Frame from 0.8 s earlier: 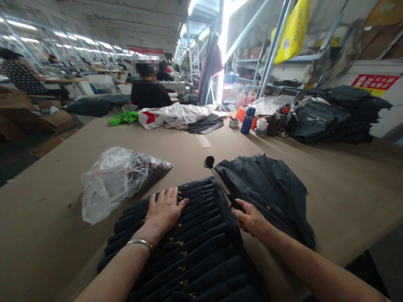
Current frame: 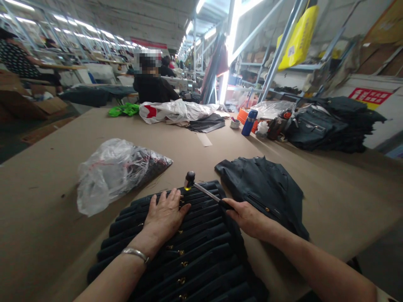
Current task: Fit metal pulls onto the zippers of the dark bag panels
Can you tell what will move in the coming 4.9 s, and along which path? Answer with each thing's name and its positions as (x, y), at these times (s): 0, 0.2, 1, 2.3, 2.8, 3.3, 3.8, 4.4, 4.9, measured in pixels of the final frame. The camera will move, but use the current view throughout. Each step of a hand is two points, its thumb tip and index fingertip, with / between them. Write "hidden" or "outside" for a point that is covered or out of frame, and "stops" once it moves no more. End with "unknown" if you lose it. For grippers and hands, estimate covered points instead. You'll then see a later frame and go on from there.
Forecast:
small mallet with black and yellow head: (205, 190) (211, 179) (202, 196) (201, 204) (211, 201) (204, 219) (196, 215) (206, 218) (204, 223)
left hand: (188, 205)/(179, 192) (188, 205)/(179, 191) (177, 212)/(175, 196) (173, 210)/(174, 196) (172, 210)/(174, 195) (176, 238)/(169, 216) (175, 243)/(169, 221) (168, 251)/(170, 226) (168, 250)/(167, 224)
right hand: (228, 212)/(221, 203) (230, 206)/(223, 195) (226, 217)/(219, 205) (231, 226)/(221, 215) (233, 225)/(227, 215) (236, 244)/(226, 230) (226, 233)/(217, 220) (238, 244)/(227, 230) (234, 247)/(224, 233)

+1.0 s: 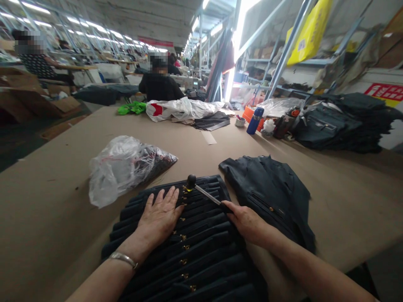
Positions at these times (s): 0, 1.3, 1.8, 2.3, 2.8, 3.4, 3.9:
small mallet with black and yellow head: (205, 193) (204, 201) (214, 198) (207, 216) (199, 211) (209, 215) (207, 219)
left hand: (181, 208)/(178, 192) (177, 206)/(178, 192) (176, 206)/(178, 191) (179, 233)/(173, 211) (179, 238)/(173, 216) (172, 245)/(174, 221) (171, 244)/(171, 219)
right hand: (229, 214)/(222, 203) (234, 224)/(223, 212) (236, 222)/(229, 213) (238, 241)/(228, 227) (228, 230)/(220, 217) (240, 241)/(230, 227) (236, 244)/(227, 230)

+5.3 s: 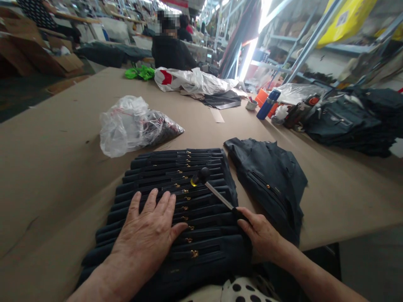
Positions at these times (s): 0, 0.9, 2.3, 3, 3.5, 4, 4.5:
small mallet with black and yellow head: (217, 194) (213, 184) (215, 188) (216, 208) (224, 210) (233, 217) (241, 238)
left hand: (183, 224)/(175, 197) (190, 204)/(182, 181) (185, 209)/(181, 189) (184, 209)/(180, 188) (183, 209)/(180, 188) (183, 212)/(178, 187) (194, 267)/(190, 228)
right hand: (239, 220)/(234, 212) (237, 204)/(230, 196) (239, 213)/(235, 208) (244, 231)/(240, 227) (254, 246)/(247, 237) (263, 253)/(252, 242) (268, 279)/(257, 262)

